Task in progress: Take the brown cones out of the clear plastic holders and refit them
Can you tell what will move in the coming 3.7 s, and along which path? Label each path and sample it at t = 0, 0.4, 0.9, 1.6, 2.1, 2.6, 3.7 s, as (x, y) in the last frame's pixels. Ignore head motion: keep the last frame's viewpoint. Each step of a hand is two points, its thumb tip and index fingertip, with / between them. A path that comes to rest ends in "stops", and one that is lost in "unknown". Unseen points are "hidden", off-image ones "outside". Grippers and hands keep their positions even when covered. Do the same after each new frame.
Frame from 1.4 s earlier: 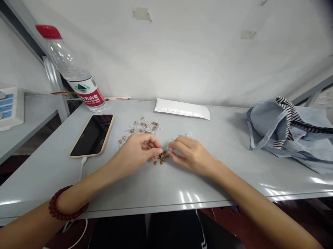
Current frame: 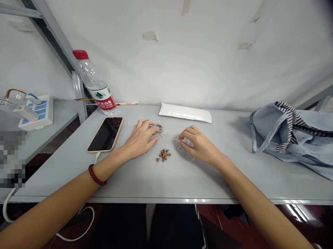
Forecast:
clear plastic holder: (163, 135) (163, 135) (155, 148) (151, 147) (172, 133) hidden hidden
left hand: (157, 136)/(158, 133) (155, 136)/(159, 135) (161, 146)/(160, 143) (163, 148)/(161, 151) (142, 148)/(144, 145) (146, 144)/(154, 144) (145, 133)/(151, 135)
right hand: (181, 142)/(179, 143) (180, 141)/(178, 144) (176, 143)/(172, 144) (171, 145)/(167, 147) (183, 137)/(180, 136) (185, 144)/(181, 144) (164, 130)/(161, 126)

